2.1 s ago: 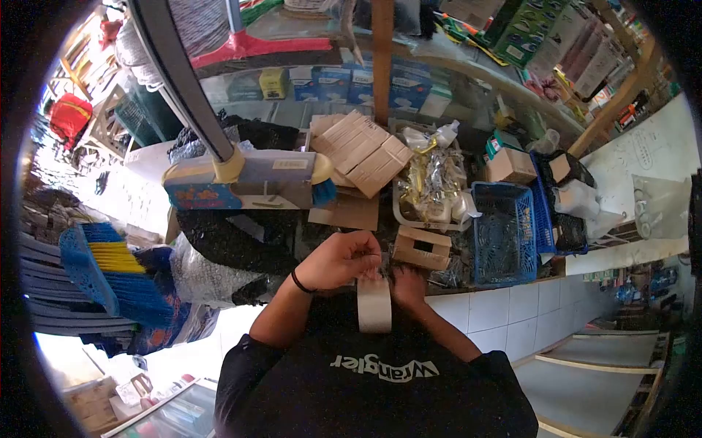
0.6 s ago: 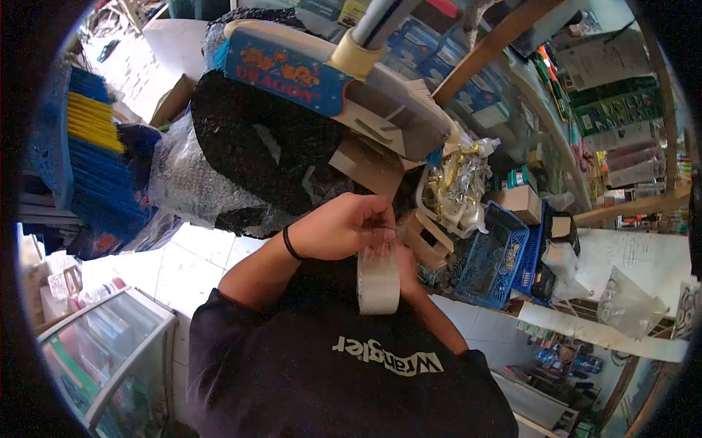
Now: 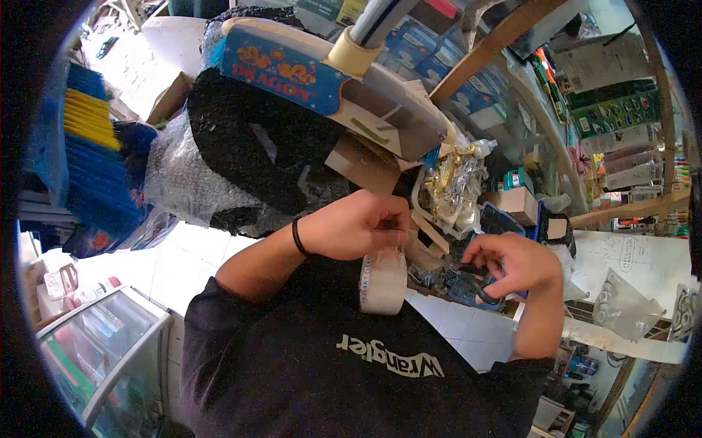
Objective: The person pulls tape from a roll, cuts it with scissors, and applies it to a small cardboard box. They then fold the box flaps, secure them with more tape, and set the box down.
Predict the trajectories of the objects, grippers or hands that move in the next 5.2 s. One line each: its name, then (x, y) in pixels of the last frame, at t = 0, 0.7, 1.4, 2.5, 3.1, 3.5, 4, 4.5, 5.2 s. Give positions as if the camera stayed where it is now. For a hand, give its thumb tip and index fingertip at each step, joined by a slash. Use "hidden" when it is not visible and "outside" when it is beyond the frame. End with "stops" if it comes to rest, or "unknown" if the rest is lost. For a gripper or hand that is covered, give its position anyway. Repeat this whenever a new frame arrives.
roll of clear packing tape: (383, 285) (382, 288) (383, 291) (382, 290) (384, 292) (383, 296) (383, 298) (377, 306) (367, 318)
black-handled scissors: (472, 283) (455, 269) (455, 268) (456, 269) (453, 271) (447, 269) (442, 270) (437, 276) (451, 274)
left hand: (406, 240)/(398, 237) (408, 247)/(402, 242) (411, 249)/(404, 246) (409, 248)/(401, 245) (411, 254)/(404, 245) (414, 253)/(403, 243) (414, 258)/(405, 251) (412, 262)/(402, 260) (388, 245)/(386, 265)
right hand: (488, 296)/(470, 262) (479, 293)/(458, 257) (479, 283)/(458, 256) (478, 291)/(459, 259) (472, 292)/(452, 260) (467, 286)/(446, 260) (462, 284)/(444, 259) (461, 292)/(442, 268) (465, 288)/(449, 264)

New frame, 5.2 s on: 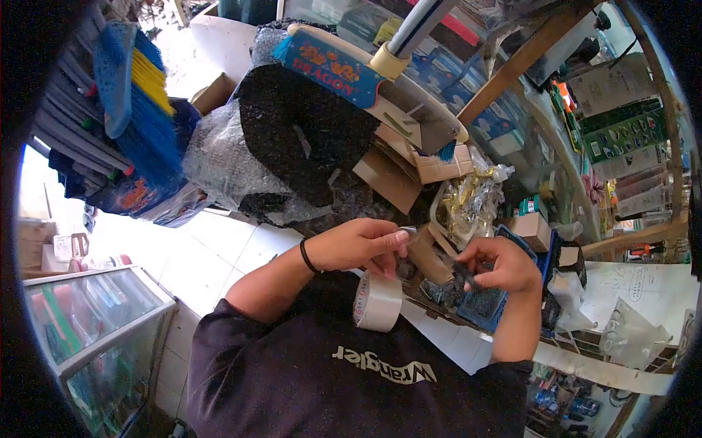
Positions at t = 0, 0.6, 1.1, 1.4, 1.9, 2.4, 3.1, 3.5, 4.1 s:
roll of clear packing tape: (377, 302) (334, 338) (311, 359) (331, 329) (364, 289) (359, 248) (365, 240) (377, 240) hidden
black-handled scissors: (461, 272) (384, 241) (387, 256) hidden hidden hidden hidden hidden hidden
cut piece of clear tape: (407, 231) (340, 317) (368, 344) (379, 313) (375, 222) (378, 208) (427, 277) (451, 294) (483, 333)
left hand: (405, 232)/(401, 256) (341, 322)/(354, 330) (374, 348)/(376, 355) (389, 316)/(389, 327) (373, 223)/(382, 242) (377, 214)/(379, 209) (419, 275)/(427, 248) (445, 288)/(469, 266) (476, 331)/(496, 318)
right hand: (473, 286)/(460, 263) (380, 253)/(388, 247) (377, 263)/(387, 261) (386, 282)/(391, 276) (366, 304)/(364, 293) (372, 263)/(374, 255) (439, 272)/(423, 277) (456, 292)/(448, 291) (485, 330)/(482, 328)

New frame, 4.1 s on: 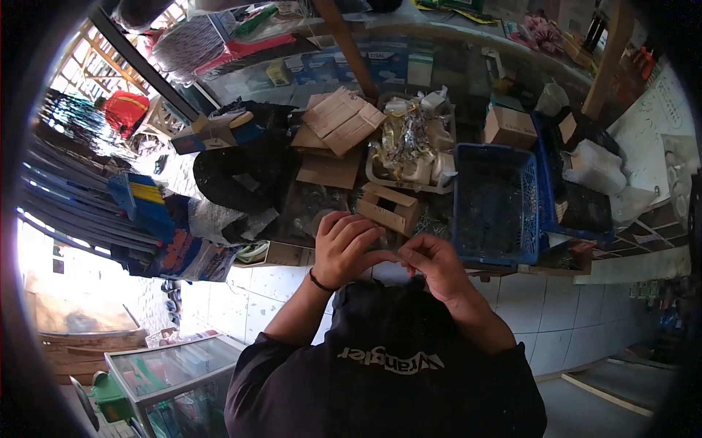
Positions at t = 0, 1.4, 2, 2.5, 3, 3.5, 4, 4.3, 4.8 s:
small cardboard box: (388, 209) (388, 209) (389, 208) (399, 216) (408, 220) stops
cut piece of clear tape: (399, 256) (406, 233) (414, 232) (415, 215) (424, 219) stops
left hand: (390, 257)/(380, 229) (402, 232)/(400, 230) (373, 201)/(372, 183) (385, 219)/(390, 191) (391, 227)/(401, 200) unknown
right hand: (405, 252)/(403, 253) (411, 231)/(411, 234) (421, 228)/(418, 232) (416, 214)/(419, 218) (426, 218)/(430, 220) (425, 218)/(431, 219) (427, 220)/(433, 221) (427, 218)/(437, 220) (425, 214)/(434, 217)

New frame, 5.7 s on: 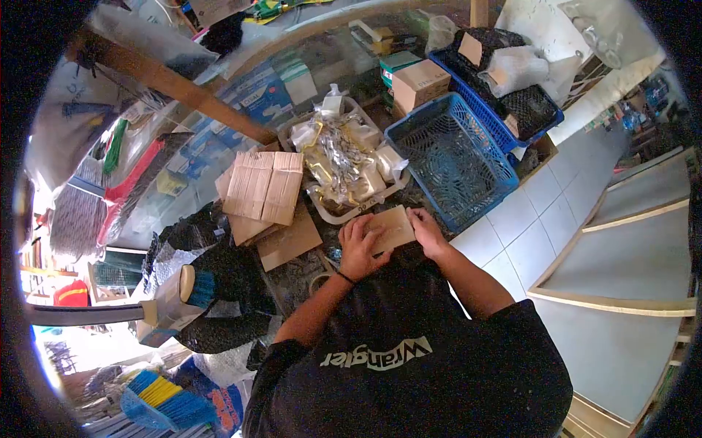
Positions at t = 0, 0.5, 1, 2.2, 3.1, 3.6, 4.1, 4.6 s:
left hand: (390, 252)/(383, 227) (387, 252)/(382, 227) (385, 253)/(381, 228) (386, 252)/(384, 228) (387, 252)/(380, 230) (395, 251)/(382, 236) (401, 299)/(385, 291) (410, 313)/(398, 310)
right hand: (409, 210)/(407, 216) (408, 210)/(407, 211) (405, 204)/(404, 208) (407, 222)/(412, 217) (410, 229)/(415, 227) (421, 256)/(425, 248) (446, 260)/(447, 253) (454, 254)/(454, 250)

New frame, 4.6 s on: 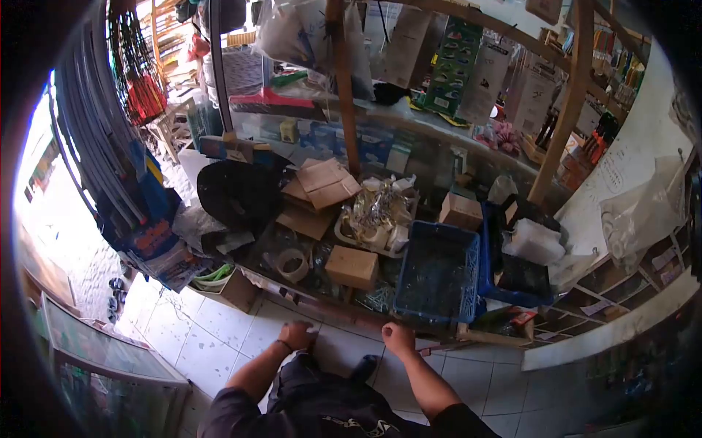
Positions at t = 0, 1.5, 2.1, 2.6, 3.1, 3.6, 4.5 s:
roll of clear packing tape: (292, 265) (292, 265) (292, 265) (292, 265) (292, 265) (278, 266) (291, 272)
left hand: (316, 334)/(312, 327) (343, 302)/(313, 314) (341, 297)/(314, 312) (330, 309)/(319, 312) (254, 333)/(254, 334) (245, 269)/(245, 269) (279, 242)/(278, 245)
right hand: (383, 330)/(386, 329) (359, 325)/(371, 328) (354, 317)/(368, 330) (352, 314)/(364, 326) (286, 283)/(291, 280) (266, 265)/(273, 267) (289, 273)/(299, 272)

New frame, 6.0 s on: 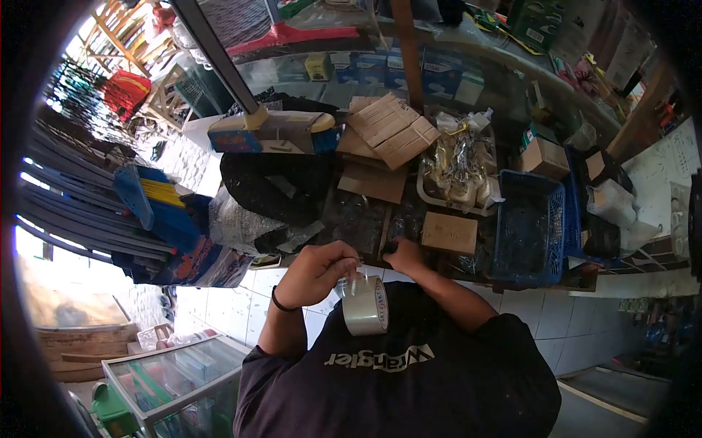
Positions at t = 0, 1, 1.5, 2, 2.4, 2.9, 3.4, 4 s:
roll of clear packing tape: (365, 306) (373, 248) (375, 251) (368, 253) (358, 257) (365, 249) (374, 231) (388, 228)
left hand: (352, 263)/(355, 264) (360, 224)/(361, 225) (367, 230)/(366, 229) (362, 240)/(362, 231) (349, 247)/(351, 236) (362, 254)/(358, 235) (365, 260)/(361, 252) (399, 246)/(395, 239)
right hand: (389, 254)/(397, 236) (385, 269)/(387, 247) (380, 259)/(383, 260) (368, 258)/(370, 259) (359, 260)/(363, 264) (364, 257)/(369, 254) (370, 253)/(373, 244) (475, 184)/(483, 178)

